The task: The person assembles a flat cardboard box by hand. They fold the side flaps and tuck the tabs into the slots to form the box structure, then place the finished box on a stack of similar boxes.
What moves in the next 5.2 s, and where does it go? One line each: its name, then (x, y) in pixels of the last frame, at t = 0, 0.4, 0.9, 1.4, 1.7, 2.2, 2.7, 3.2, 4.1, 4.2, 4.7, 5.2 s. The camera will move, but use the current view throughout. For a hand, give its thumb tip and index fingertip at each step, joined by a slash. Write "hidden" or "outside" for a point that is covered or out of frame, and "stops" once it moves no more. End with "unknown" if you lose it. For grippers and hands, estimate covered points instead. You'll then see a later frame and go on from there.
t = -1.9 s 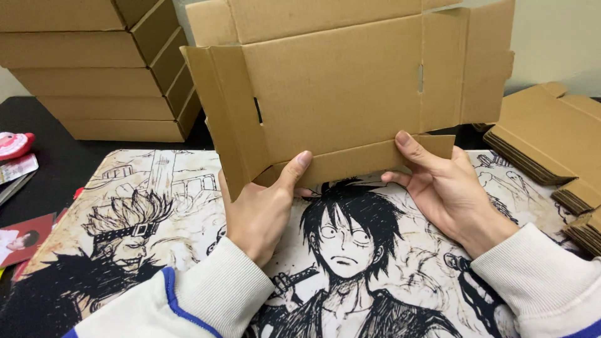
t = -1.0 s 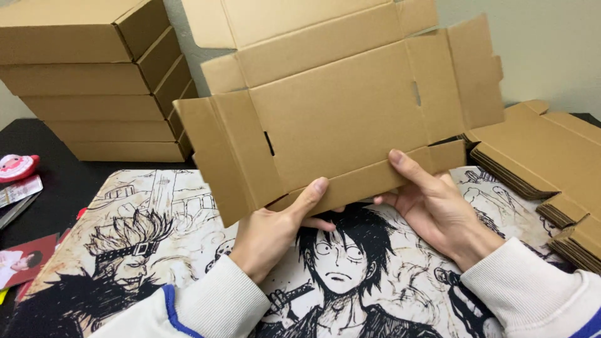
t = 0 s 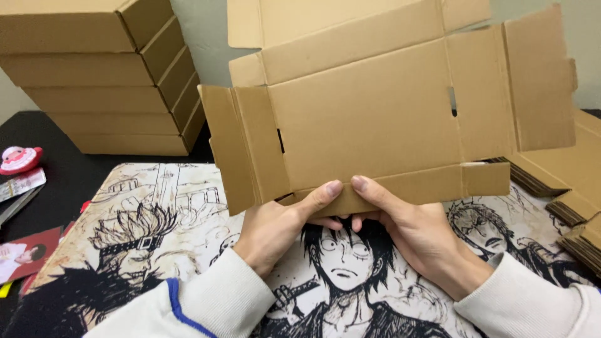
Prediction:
brown cardboard box blank: (368, 115) (335, 109) (347, 118) (350, 111) (360, 112) (351, 101) (345, 112) (347, 106) (339, 107) (337, 105) (348, 108) (359, 107)
left hand: (338, 182)/(340, 203) (310, 172)/(319, 211) (320, 173)/(321, 223) (286, 154)/(256, 154) (302, 160)/(291, 202) (298, 163)/(292, 178) (315, 167)/(312, 184) (305, 165)/(304, 189) (293, 162)/(297, 175) (293, 161)/(296, 177) (304, 164)/(303, 187) (320, 170)/(325, 180)
right hand: (357, 182)/(353, 200) (399, 162)/(402, 151) (400, 162)/(400, 168) (408, 153)/(400, 166) (425, 148)/(421, 156) (420, 148)/(417, 157) (421, 147)/(423, 151) (417, 152)/(422, 159) (404, 158)/(404, 157) (402, 159)/(400, 158) (405, 160)/(421, 158) (416, 155)/(424, 154)

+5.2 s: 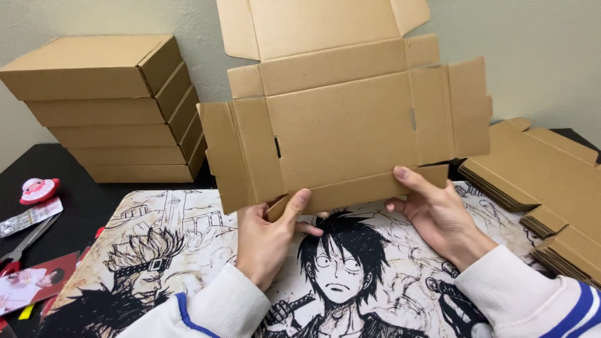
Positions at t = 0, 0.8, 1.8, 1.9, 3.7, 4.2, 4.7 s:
brown cardboard box blank: (345, 134) (374, 130) (363, 134) (363, 134) (356, 137) stops
left hand: (311, 192)/(316, 200) (355, 283)/(364, 243) outside outside outside outside outside
right hand: (399, 175)/(407, 174) (406, 170)/(402, 167) (399, 171)/(395, 165) (398, 172)/(395, 165) (395, 172)/(392, 154) stops

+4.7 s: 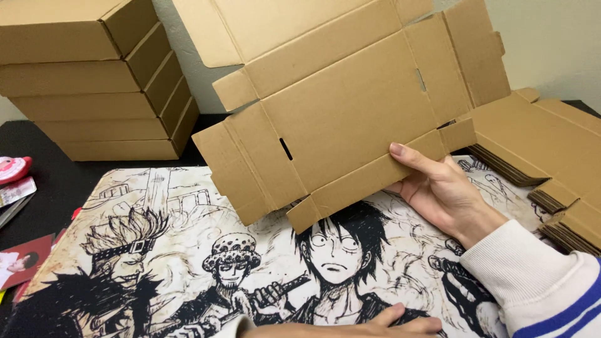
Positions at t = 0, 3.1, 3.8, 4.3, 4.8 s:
brown cardboard box blank: (354, 114) (353, 114) (356, 111) (350, 106) (343, 119)
right hand: (396, 150)/(393, 133) (393, 149)/(391, 130) (400, 148)/(396, 135) (389, 152)/(385, 142) (401, 171)/(405, 158)

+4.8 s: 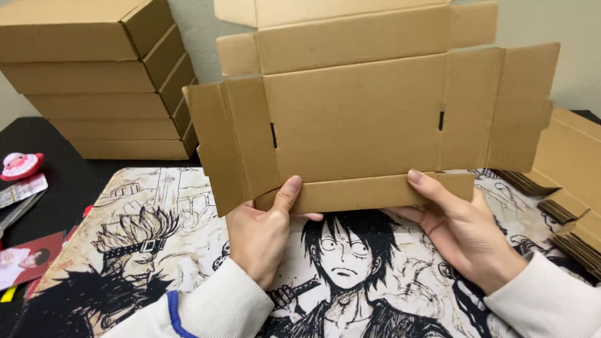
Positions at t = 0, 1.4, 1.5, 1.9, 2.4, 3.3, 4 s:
brown cardboard box blank: (357, 124) (348, 120) (341, 120) (326, 113) (323, 109) (357, 117) (385, 108)
left hand: (298, 175)/(308, 200) (304, 182)/(304, 198) (296, 179)/(293, 198) (283, 176)/(278, 186) (282, 174)/(280, 179) (312, 187)/(332, 219) (326, 180)/(345, 212)
right hand: (413, 178)/(417, 164) (417, 172)/(416, 173) (431, 165)/(426, 169) (444, 167)/(424, 169) (442, 157)/(420, 166) (438, 154)/(426, 155) (440, 141)/(433, 136)

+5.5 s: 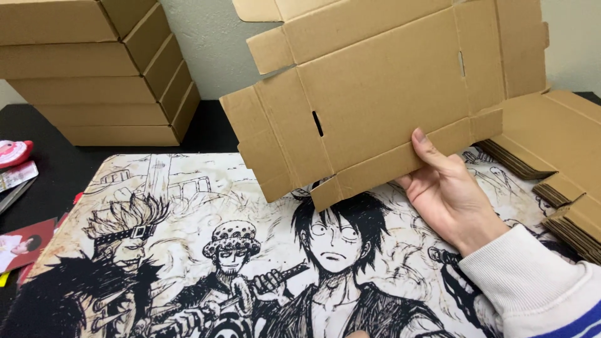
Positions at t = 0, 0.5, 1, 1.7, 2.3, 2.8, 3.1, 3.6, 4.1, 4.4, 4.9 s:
brown cardboard box blank: (389, 91) (387, 94) (387, 93) (375, 91) (354, 100) (342, 103) (314, 91) (322, 90) (336, 102) (352, 100) (357, 102)
left hand: (371, 256)/(385, 255) outside outside (334, 160)/(339, 182) (286, 151)/(293, 140) (280, 148)/(281, 188) (261, 145)/(281, 171) (263, 146)/(274, 174) (276, 141)/(286, 172) (250, 137)/(302, 150) (317, 169)/(316, 162)
right hand: (419, 135)/(410, 138) (417, 137)/(408, 139) (419, 137)/(412, 137) (395, 147)/(386, 143) (407, 148)/(410, 156) (406, 153)/(396, 159) (444, 126)/(427, 129) (434, 138)/(419, 130) (418, 143)/(391, 141) (427, 135)/(401, 142) (422, 140)/(413, 155)

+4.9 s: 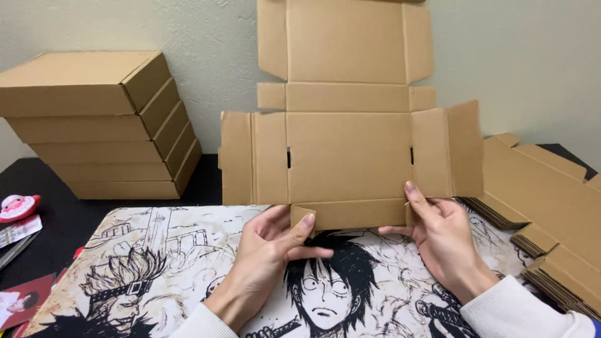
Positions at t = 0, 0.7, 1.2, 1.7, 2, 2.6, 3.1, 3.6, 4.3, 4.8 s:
brown cardboard box blank: (349, 157) (337, 166) (341, 168) (341, 166) (346, 167) (339, 176) (339, 204) (339, 226) (340, 247) (347, 264)
left hand: (315, 220)/(314, 211) (296, 209)/(302, 214) (292, 211)/(295, 224) (287, 202)/(269, 162) (304, 211)/(274, 165) (293, 204)/(276, 170) (274, 205)/(277, 195) (274, 196)/(280, 199) (276, 211)/(279, 205) (275, 209)/(273, 199)
right hand: (410, 190)/(403, 203) (388, 203)/(401, 154) (395, 199)/(415, 154) (397, 194)/(400, 164) (390, 202)/(404, 162) (391, 209)/(399, 170) (412, 202)/(404, 202) (407, 199)/(397, 184) (406, 194)/(397, 175) (409, 193)/(391, 189)

